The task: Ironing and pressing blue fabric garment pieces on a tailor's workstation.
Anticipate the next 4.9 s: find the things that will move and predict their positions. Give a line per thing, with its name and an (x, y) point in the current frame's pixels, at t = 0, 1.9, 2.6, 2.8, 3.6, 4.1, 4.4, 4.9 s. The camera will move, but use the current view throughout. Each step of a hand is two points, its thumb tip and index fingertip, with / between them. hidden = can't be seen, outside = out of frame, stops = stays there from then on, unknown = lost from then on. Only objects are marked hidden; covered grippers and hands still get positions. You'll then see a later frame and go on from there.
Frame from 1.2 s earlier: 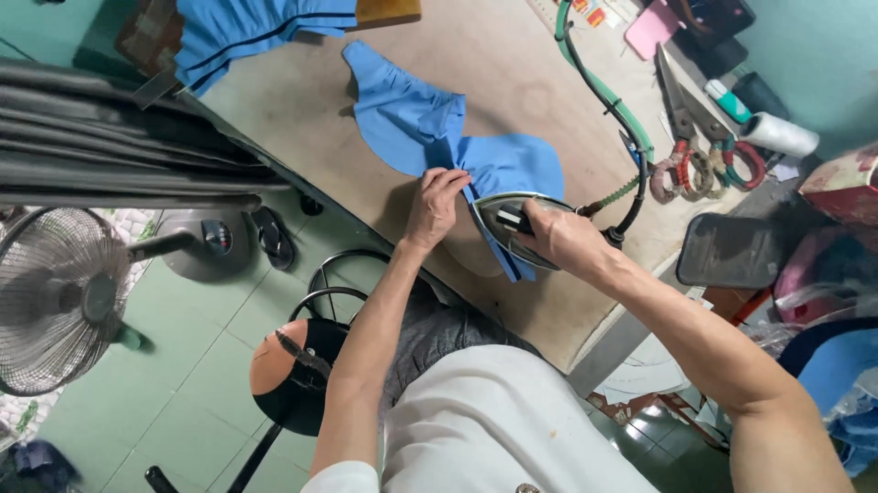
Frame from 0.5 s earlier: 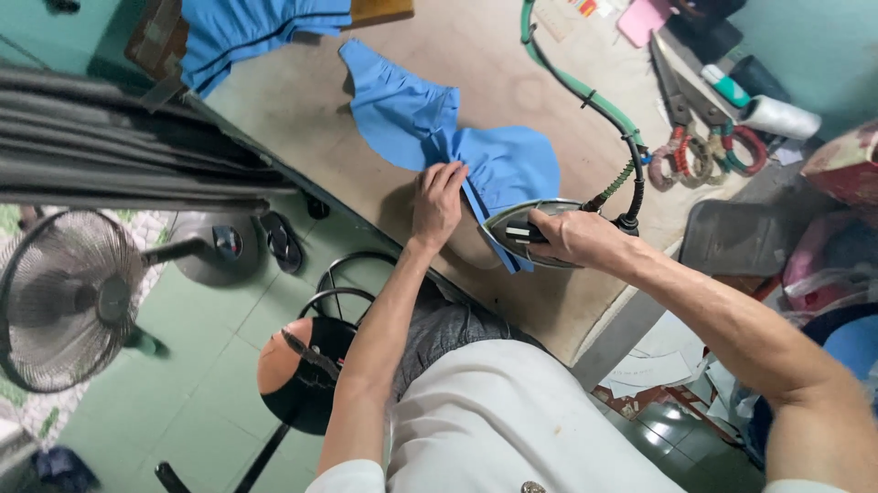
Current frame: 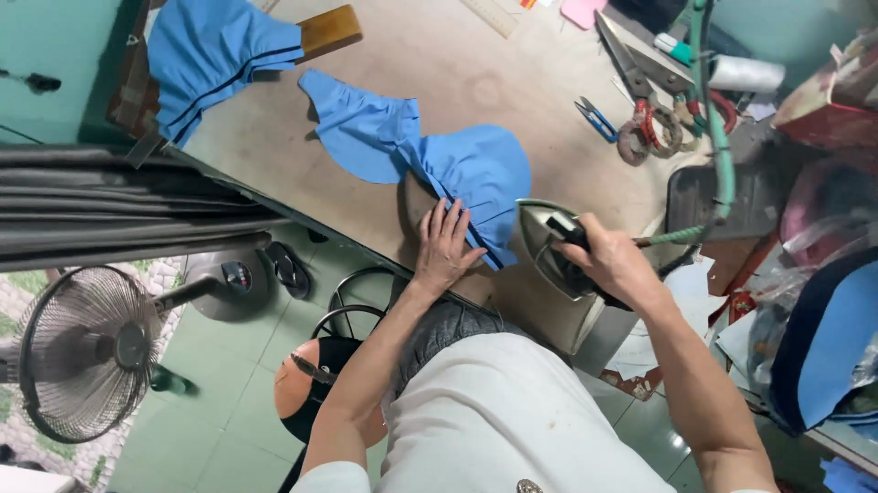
steam iron: (565, 249) (728, 229) stops
blue gathered sleeve piece with navy stripe: (477, 181) (491, 192) (515, 217) (511, 217) (510, 217) (503, 209) (506, 211) (509, 213)
left hand: (487, 248)/(467, 210) (443, 192)/(451, 192) (471, 225)/(475, 214) (470, 213)/(477, 199) (465, 202)/(455, 184) (459, 200)/(449, 180) (470, 197)/(467, 183) (469, 207)/(458, 180)
right hand: (557, 248)/(574, 234) (619, 217)/(629, 184) (476, 235)/(483, 196) (463, 245)/(466, 190) (466, 233)/(471, 181) (463, 232)/(465, 181) (461, 244)/(460, 187) (464, 248)/(465, 185)

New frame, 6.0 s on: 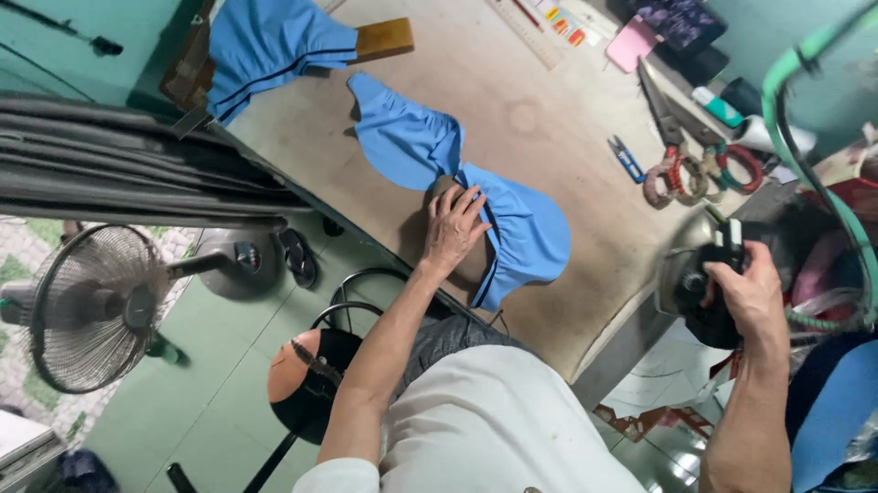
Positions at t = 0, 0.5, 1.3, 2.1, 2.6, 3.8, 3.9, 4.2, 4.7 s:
steam iron: (707, 277) (528, 235) (519, 225) (540, 251) (721, 271) (743, 271) stops
blue gathered sleeve piece with navy stripe: (519, 233) (511, 237) (503, 230) (510, 227) (519, 234) (529, 250) (529, 249) (524, 248) (519, 245)
left hand: (487, 223)/(483, 197) (487, 226)/(482, 198) (483, 230)/(475, 193) (454, 214)/(457, 205) (498, 277)/(497, 253) (482, 211)/(498, 200) (484, 220)/(497, 206) (468, 219)/(475, 206) (471, 215)/(477, 200)
right hand: (708, 264)/(725, 248) (521, 231)/(542, 220) (523, 231)/(536, 211) (542, 261)/(555, 242) (738, 239)/(746, 254) (464, 253)/(478, 206) (465, 255)/(478, 207) (475, 232)/(483, 189) (469, 246)/(466, 198)

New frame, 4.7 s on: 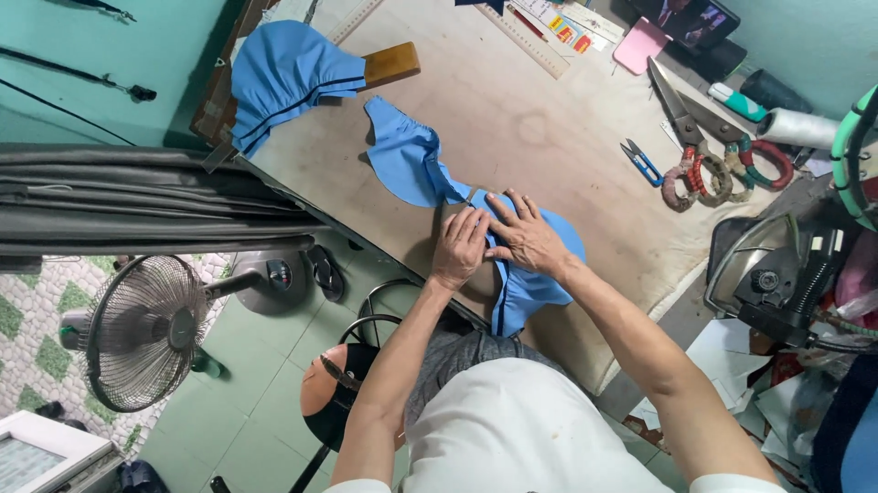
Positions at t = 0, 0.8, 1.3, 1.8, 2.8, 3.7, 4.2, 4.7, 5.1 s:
steam iron: (771, 277) (771, 277) (657, 253) (521, 232) (498, 218) (509, 219) (536, 244) (528, 238) (500, 220)
blue gathered sleeve piece with navy stripe: (532, 257) (530, 250) (529, 253) (518, 260) (516, 266) (517, 267) (526, 260) (523, 260) (529, 264)
left hand: (483, 231)/(488, 216) (478, 227)/(482, 209) (484, 226)/(482, 213) (480, 226)/(476, 209) (440, 233)/(441, 214) (448, 212)/(454, 200) (467, 202)/(474, 201) (469, 204)/(475, 197) (455, 195)/(468, 185)
right hand: (483, 260)/(478, 213) (794, 263)/(842, 264) (664, 226)/(668, 215) (517, 231)/(520, 207) (499, 225)/(507, 202) (513, 225)/(524, 199) (546, 256)/(555, 234) (533, 245)/(544, 228) (504, 230)/(513, 209)

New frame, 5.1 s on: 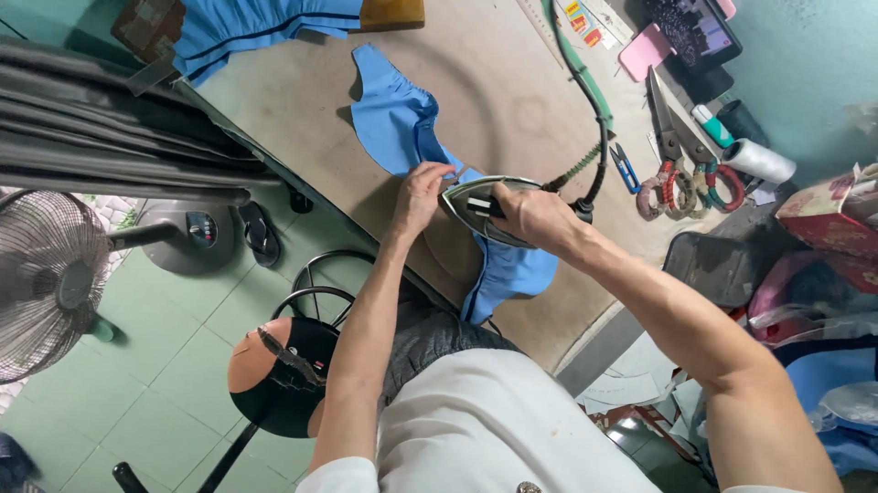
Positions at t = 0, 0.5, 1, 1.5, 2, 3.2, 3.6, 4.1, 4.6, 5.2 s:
steam iron: (494, 211) (496, 202) (510, 219) (658, 296) (712, 325) (719, 326) (719, 326) (719, 326) (719, 326) (505, 269)
blue gathered sleeve piece with navy stripe: (508, 257) (506, 258) (510, 260) (518, 250) (520, 246) (523, 194) (525, 204) (519, 203) (520, 212) (523, 203)
left hand: (442, 175)/(457, 167) (437, 175)/(449, 158) (436, 184)/(447, 167) (468, 195)/(476, 181) (474, 180)/(474, 167) (453, 165)/(450, 160) (457, 174)/(467, 155) (462, 251)/(485, 220) (446, 198)/(457, 182) (460, 219)/(473, 195)
right hand: (493, 221)/(505, 200) (498, 198)/(518, 182) (506, 227)/(517, 206) (666, 271)/(674, 282) (707, 298)/(750, 312) (514, 256)/(517, 245) (498, 268)/(508, 249) (502, 256)/(534, 230) (697, 303)/(727, 318) (496, 253)/(518, 255)

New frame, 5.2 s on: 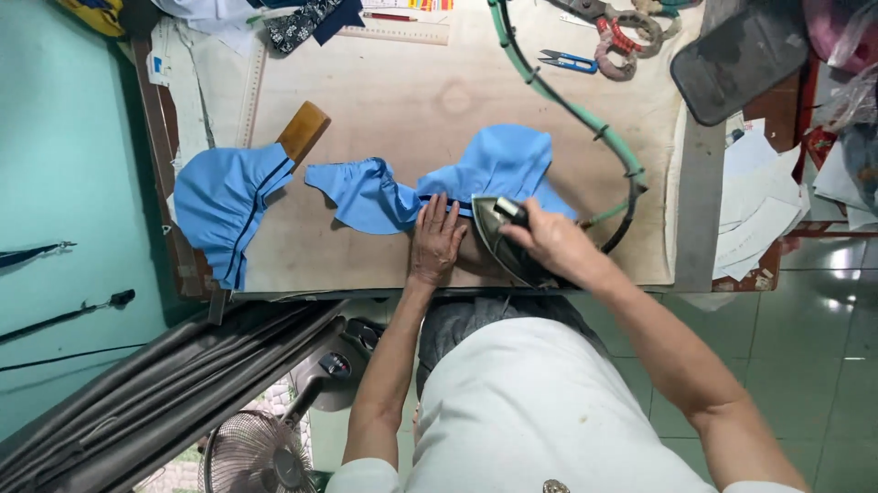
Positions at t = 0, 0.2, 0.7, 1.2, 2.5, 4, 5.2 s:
steam iron: (517, 240) (506, 241) (501, 255) (599, 272) (530, 258) (563, 249) (537, 265)
blue gathered sleeve piece with navy stripe: (501, 171) (497, 173) (492, 180) (485, 180) (481, 178) (468, 178) (469, 169)
left hand: (466, 224)/(458, 201) (450, 221)/(443, 197) (429, 205)/(422, 188) (437, 200)/(437, 181) (428, 203)/(420, 190) (495, 246)/(502, 236) (483, 215)/(488, 203)
right hand: (505, 231)/(526, 216) (490, 249)/(511, 235) (498, 266)/(512, 249) (584, 271)/(608, 274) (525, 266)/(542, 252) (559, 263)/(578, 247) (530, 281)/(548, 270)

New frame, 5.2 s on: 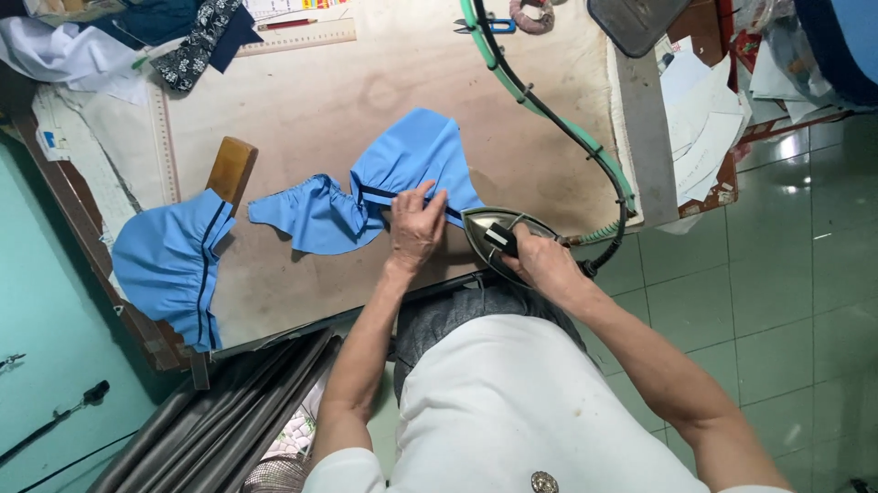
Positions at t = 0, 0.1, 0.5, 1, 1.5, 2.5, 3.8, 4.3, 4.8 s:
steam iron: (509, 244) (505, 241) (513, 241) (621, 147) (670, 26) (670, 31) (670, 31) (637, 51) (494, 203)
left hand: (443, 206)/(445, 193) (442, 201)/(440, 190) (450, 219)/(455, 210) (449, 192)/(448, 196) (442, 177)/(444, 193) (432, 189)/(430, 180) (464, 209)/(433, 195) (463, 217)/(429, 199) (467, 222)/(426, 193)
right hand: (506, 260)/(521, 244) (504, 258)/(519, 241) (513, 251)/(531, 236) (610, 125)/(634, 128) outside (452, 176)/(451, 169) (647, 54)/(661, 49) (629, 42)/(641, 14) (483, 208)/(493, 184)

